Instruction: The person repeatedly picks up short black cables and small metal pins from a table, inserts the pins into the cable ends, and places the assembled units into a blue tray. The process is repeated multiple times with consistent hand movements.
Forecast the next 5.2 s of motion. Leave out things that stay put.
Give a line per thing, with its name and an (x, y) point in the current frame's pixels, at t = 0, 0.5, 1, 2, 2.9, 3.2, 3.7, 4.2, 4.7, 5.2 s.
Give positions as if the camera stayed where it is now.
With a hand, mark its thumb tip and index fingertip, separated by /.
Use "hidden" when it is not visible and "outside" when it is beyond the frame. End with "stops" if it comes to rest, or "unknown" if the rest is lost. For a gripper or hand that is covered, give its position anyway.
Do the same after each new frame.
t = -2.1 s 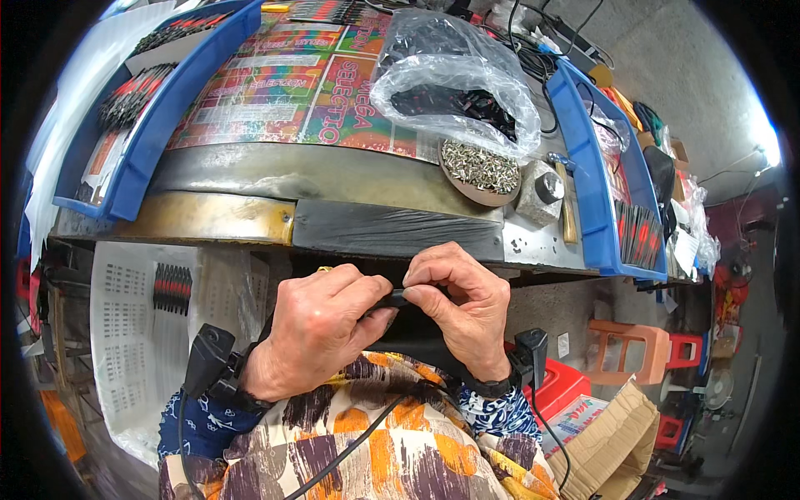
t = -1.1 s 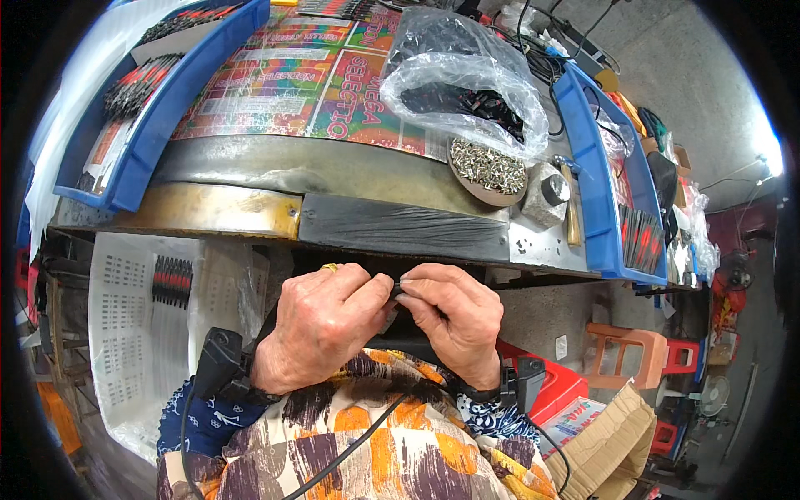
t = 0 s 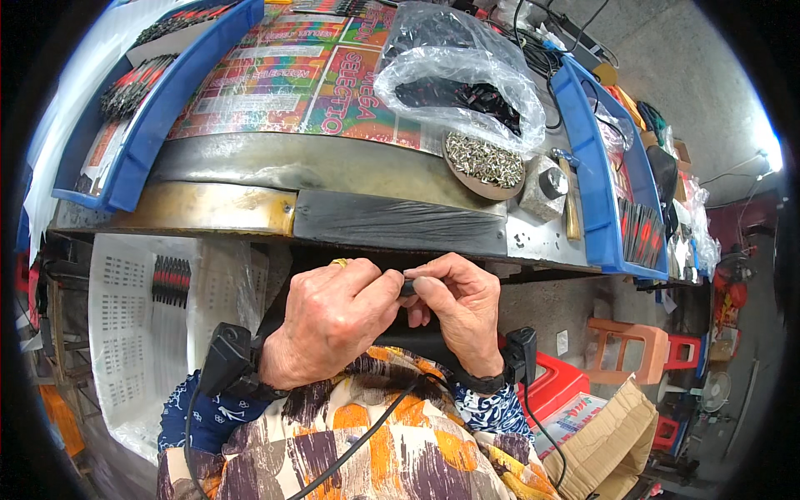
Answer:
black and red drawing compass with cap: (404, 289) (412, 282) (426, 264) (388, 255) (402, 276) (401, 275) (406, 273) (404, 277) stops
left hand: (387, 299)/(394, 279) (399, 293)/(403, 274) (406, 277)/(413, 255) (381, 268)/(380, 246) (395, 291)/(396, 267) (393, 291)/(394, 269) stops
right hand: (414, 282)/(410, 275) (415, 272)/(418, 271) (449, 250)/(445, 236) (480, 203)/(488, 195) (418, 273)/(432, 265) (413, 278)/(429, 268) (409, 279)/(423, 265) (415, 272)/(408, 256) (417, 273)/(413, 264) (413, 271)/(407, 270)

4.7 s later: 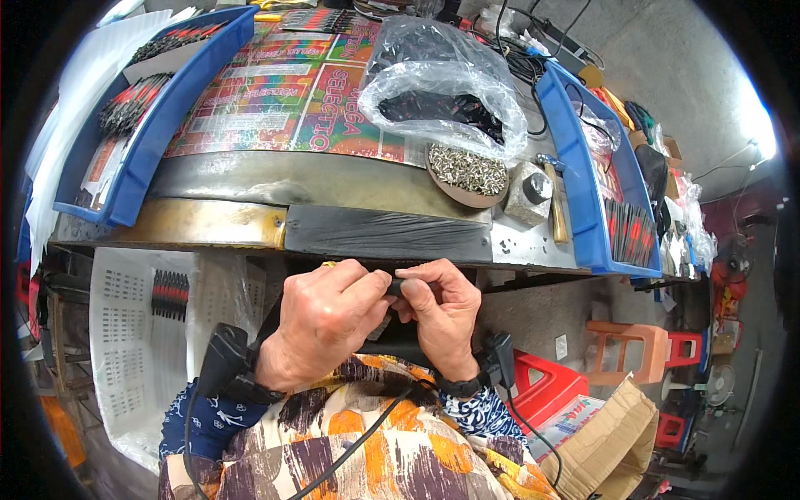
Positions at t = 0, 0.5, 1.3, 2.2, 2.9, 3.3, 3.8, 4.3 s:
black and red drawing compass with cap: (394, 287) (390, 288) (392, 285) (390, 290) (384, 292) (383, 291) (389, 286) (307, 112)
left hand: (377, 300)/(382, 280) (379, 301)/(381, 283) (377, 298)/(379, 282) (379, 301)/(382, 286) (379, 301)/(382, 287) (378, 300)/(382, 282) (380, 294)/(383, 278) (295, 119)/(298, 105)
right hand: (403, 281)/(400, 272) (399, 280)/(394, 278) (402, 279)/(393, 276) (397, 279)/(393, 282) (407, 282)/(394, 281) (403, 280)/(393, 278) (401, 278)/(397, 269) (455, 236)/(452, 227)

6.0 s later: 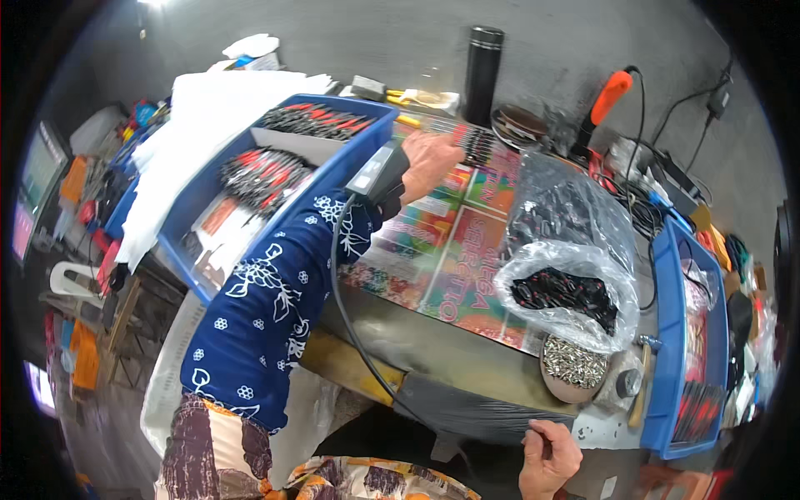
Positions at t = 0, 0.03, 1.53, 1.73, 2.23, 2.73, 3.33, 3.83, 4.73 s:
black and red metal compass leg: hidden hidden hidden hidden hidden hidden hidden (325, 255) (452, 464)
black and red metal compass leg: hidden hidden hidden hidden hidden hidden hidden (628, 433) (471, 464)
left hand: (440, 160)/(447, 156) (439, 158)/(444, 153) (275, 153)/(274, 151) (278, 150)/(276, 145) (272, 142)/(272, 135) (280, 162)/(278, 160) (281, 152)/(284, 150) (331, 261)/(328, 244) (458, 464)/(468, 450)
right hand: (526, 429)/(531, 421) (528, 428)/(533, 420) (653, 414)/(655, 414) (696, 399)/(697, 395) (682, 392)/(693, 369) (687, 393)/(700, 372) (699, 397)/(706, 390) (631, 418)/(632, 419) (450, 474)/(475, 427)

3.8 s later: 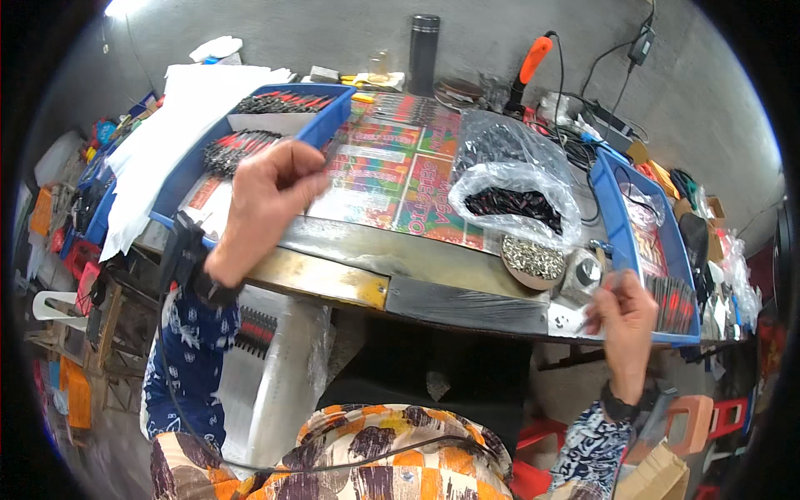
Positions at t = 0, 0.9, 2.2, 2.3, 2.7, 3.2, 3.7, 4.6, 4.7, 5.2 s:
black and red metal compass leg: (318, 179) (448, 343) (459, 347) (459, 347) (468, 324) (481, 251) (478, 241) (455, 311) (453, 326) (443, 355)
black and red metal compass leg: (600, 304) (466, 346) (465, 351) (465, 351) (473, 328) (488, 255) (484, 244) (459, 315) (456, 329) (446, 358)
left hand: (322, 182)/(319, 170) (454, 339)/(460, 329) (460, 345)/(464, 341) (461, 344)/(465, 341) (469, 316)/(472, 313) (486, 234)/(490, 228) (487, 225)/(488, 221) (465, 298)/(465, 296) (465, 315)/(463, 312) (460, 341)/(461, 336)
right hand: (597, 289)/(599, 292) (449, 359)/(460, 310) (448, 367)/(460, 313) (449, 367)/(460, 313) (456, 343)/(467, 287) (466, 266)/(478, 204) (466, 255)/(475, 193) (470, 295)/(469, 270) (471, 301)/(470, 293) (472, 327)/(468, 312)

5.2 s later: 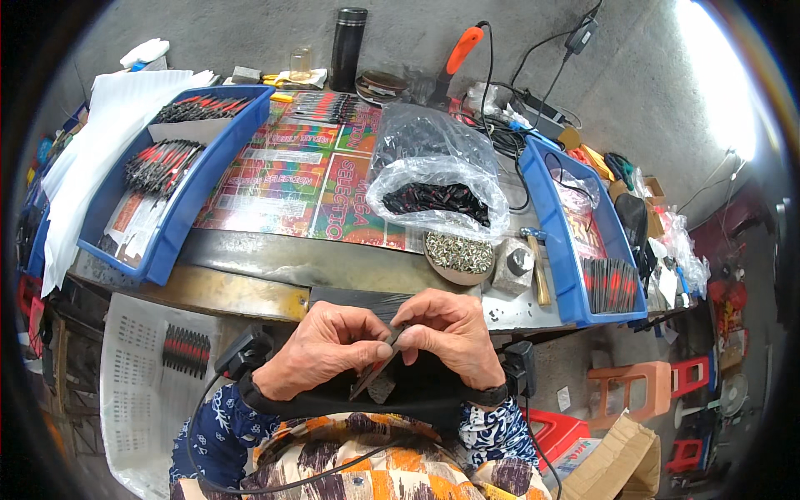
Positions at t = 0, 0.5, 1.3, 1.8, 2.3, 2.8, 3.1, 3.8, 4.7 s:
black and red metal compass leg: (374, 365) (372, 307) (348, 294) (350, 315) (373, 351) (383, 360) (381, 367) (370, 386) (365, 403)
black and red metal compass leg: (378, 367) (373, 311) (348, 298) (350, 319) (373, 353) (383, 363) (381, 369) (370, 387) (365, 404)
black plastic compass cap with stem: hidden hidden hidden (433, 241) (410, 339) (410, 352) (404, 360) (387, 382) (378, 401)
left hand: (389, 349)/(390, 343) (380, 316)/(376, 297) (353, 303)/(350, 287) (357, 322)/(356, 303) (374, 359)/(374, 340) (379, 368)/(384, 350) (380, 374)/(384, 356) (370, 393)/(371, 378) (368, 411)/(365, 395)
right hand: (399, 334)/(394, 318) (400, 290)/(400, 280) (470, 202)/(467, 193) (441, 251)/(440, 231) (415, 349)/(412, 325) (414, 359)/(408, 338) (407, 361)/(400, 349) (386, 390)/(387, 374) (383, 405)/(379, 391)

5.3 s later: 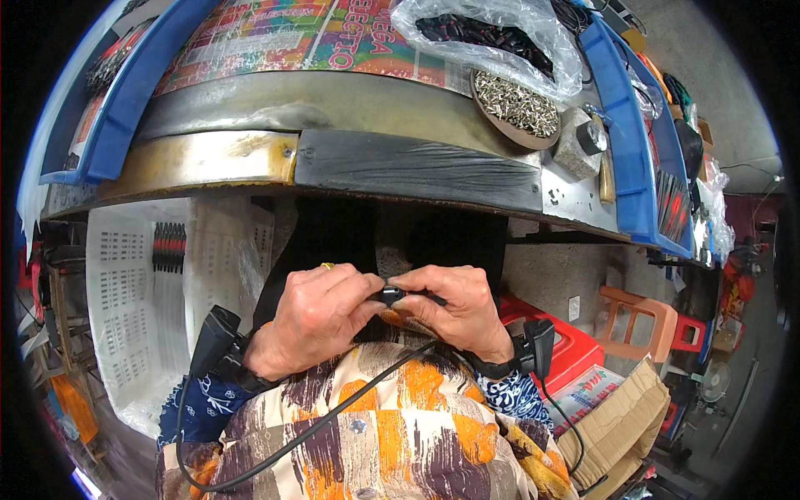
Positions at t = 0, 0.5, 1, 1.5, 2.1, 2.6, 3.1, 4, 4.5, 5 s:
black and red metal compass leg: (378, 296) (376, 290) (384, 273) (387, 241) (362, 220) (374, 237) (397, 257) hidden hidden hidden
black and red metal compass leg: (378, 299) (376, 292) (384, 276) (387, 244) (362, 223) (374, 240) (397, 260) hidden hidden hidden
black plastic compass cap with stem: (394, 295) (394, 287) (407, 271) (426, 232) (401, 209) (413, 226) (421, 252) (414, 251) (424, 245) (425, 252)
small metal pin: hidden hidden hidden hidden hidden (516, 148) (432, 244) hidden hidden hidden
left hand: (378, 305)/(378, 285) (378, 297)/(377, 279) (389, 281)/(392, 258) (397, 244)/(404, 222) (376, 221)/(379, 200) (388, 242)/(390, 217) (399, 270)/(404, 241) (398, 270)/(400, 241) (387, 265)/(400, 237) (404, 266)/(409, 241)
right hand: (394, 304)/(394, 281) (395, 296)/(396, 272) (411, 278)/(410, 253) (498, 202)/(510, 175) (513, 154)/(522, 130) (517, 155)/(524, 149) (440, 249)/(445, 232) (438, 274)/(433, 239) (428, 258)/(430, 220) (429, 249)/(420, 239)

